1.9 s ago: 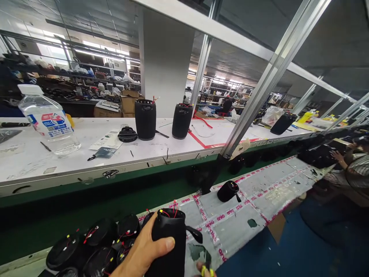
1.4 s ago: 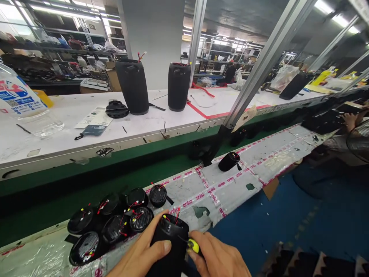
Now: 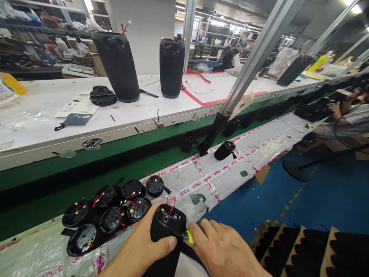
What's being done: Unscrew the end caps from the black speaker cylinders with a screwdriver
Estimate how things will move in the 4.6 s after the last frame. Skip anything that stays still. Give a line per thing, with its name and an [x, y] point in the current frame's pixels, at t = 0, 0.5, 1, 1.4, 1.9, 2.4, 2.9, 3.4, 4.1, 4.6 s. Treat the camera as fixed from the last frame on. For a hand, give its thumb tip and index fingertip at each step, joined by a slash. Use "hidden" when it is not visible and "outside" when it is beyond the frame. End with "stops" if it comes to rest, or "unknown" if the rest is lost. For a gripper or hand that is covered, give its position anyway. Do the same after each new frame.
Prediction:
yellow and black hand tool: [190, 238] [187, 238] [192, 230] [187, 233] [186, 235] [193, 226] [191, 231] [202, 227] [195, 227] [188, 230]
left hand: [174, 238]/[169, 204] [173, 243]/[170, 209] [176, 236]/[170, 202] [174, 236]/[169, 202] [172, 237]/[167, 204] [172, 226]/[166, 202] [176, 231]/[170, 202] [179, 239]/[173, 205] [171, 229]/[173, 204] [176, 236]/[175, 213]
right hand: [197, 236]/[193, 237] [202, 244]/[192, 235] [190, 229]/[191, 231] [189, 235]/[189, 235] [196, 241]/[189, 239] [191, 225]/[193, 229] [205, 227]/[194, 223] [205, 226]/[195, 216] [196, 232]/[191, 228] [193, 235]/[187, 231]

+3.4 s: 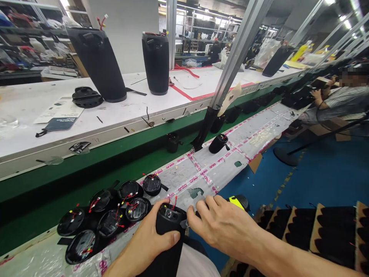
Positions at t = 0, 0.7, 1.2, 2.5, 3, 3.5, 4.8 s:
black cylindrical speaker: [168, 241] [165, 238] [164, 241] [159, 243] [159, 245] [152, 243] [154, 243]
yellow and black hand tool: [199, 219] [192, 219] [187, 224] [187, 216] [190, 217] [180, 226] [176, 232]
left hand: [177, 233]/[171, 201] [169, 224]/[170, 200] [174, 230]/[173, 209] [167, 235]/[173, 206] [152, 229]/[167, 205] [159, 229]/[158, 203] [161, 232]/[153, 203]
right hand: [202, 217]/[192, 209] [194, 224]/[189, 221] [191, 227]/[185, 224] [184, 221]/[180, 206] [177, 222]/[181, 223] [178, 228]/[177, 227] [195, 233]/[179, 232]

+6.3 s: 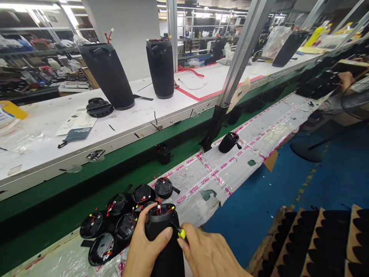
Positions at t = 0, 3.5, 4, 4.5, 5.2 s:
black cylindrical speaker: [165, 242] hidden hidden [79, 263] [79, 263]
black cylindrical speaker: [164, 153] [197, 197] [179, 201] [173, 231] [177, 242]
yellow and black hand tool: [182, 233] hidden hidden [202, 230] [197, 232]
left hand: [171, 223]/[158, 205] [178, 195]/[179, 162] [171, 190]/[165, 171] [175, 221]/[169, 193] [179, 232]/[176, 203]

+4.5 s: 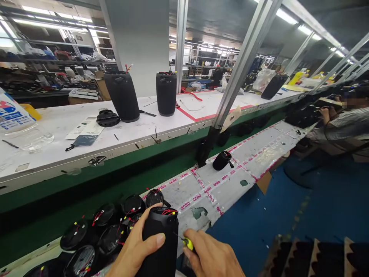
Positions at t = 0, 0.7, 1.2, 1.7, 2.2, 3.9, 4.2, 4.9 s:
black cylindrical speaker: [160, 243] [162, 255] [161, 255] [159, 252] [159, 251] [160, 254] [167, 255] [164, 259]
yellow and black hand tool: [189, 244] [184, 248] [180, 255] [178, 254] [175, 243] [186, 236] [189, 236] [185, 247]
left hand: [163, 231]/[161, 205] [165, 244]/[166, 216] [167, 250]/[163, 217] [166, 249]/[161, 218] [162, 242]/[164, 217] unknown
right hand: [189, 252]/[183, 241] [189, 249]/[186, 246] [192, 261]/[185, 255] [191, 259]/[184, 256] [172, 251]/[178, 246] [179, 248]/[174, 227] [176, 253]/[182, 241] [182, 252]/[186, 250]

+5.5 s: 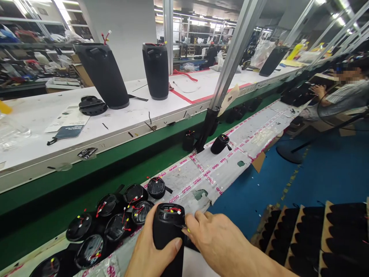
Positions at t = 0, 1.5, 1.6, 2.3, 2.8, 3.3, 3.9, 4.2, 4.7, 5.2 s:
yellow and black hand tool: [188, 230] [189, 227] [190, 227] [190, 230] [198, 217] [194, 225] [192, 226] [201, 219] [197, 223] [197, 221]
left hand: [175, 234]/[161, 204] [162, 233]/[171, 209] [162, 233]/[168, 205] [181, 243]/[170, 204] [167, 229]/[167, 202] [171, 234]/[170, 202] [178, 234]/[170, 201] [166, 227]/[172, 204] [170, 231]/[178, 205] [173, 231]/[180, 204]
right hand: [190, 230]/[191, 231] [188, 230]/[190, 230] [189, 231]/[191, 231] [196, 232]/[194, 234] [194, 221]/[197, 223] [192, 226]/[196, 227] [199, 230]/[197, 231] [199, 220]/[200, 223] [211, 218]/[200, 219] [211, 216]/[200, 216]

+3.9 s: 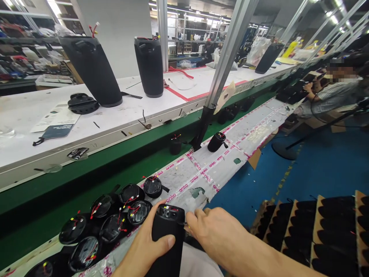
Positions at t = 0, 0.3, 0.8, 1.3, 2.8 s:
black cylindrical speaker: [166, 242] [163, 240] [161, 244] [161, 244] [170, 217]
yellow and black hand tool: [187, 225] [196, 218] [192, 222] [192, 221] [192, 215]
left hand: [173, 234]/[166, 201] [161, 228]/[167, 204] [164, 232]/[173, 205] [167, 232]/[175, 204] [154, 207]/[155, 192]
right hand: [194, 229]/[192, 230] [194, 219]/[195, 222] [206, 217]/[195, 218] [207, 214]/[195, 215] [187, 235]/[176, 206]

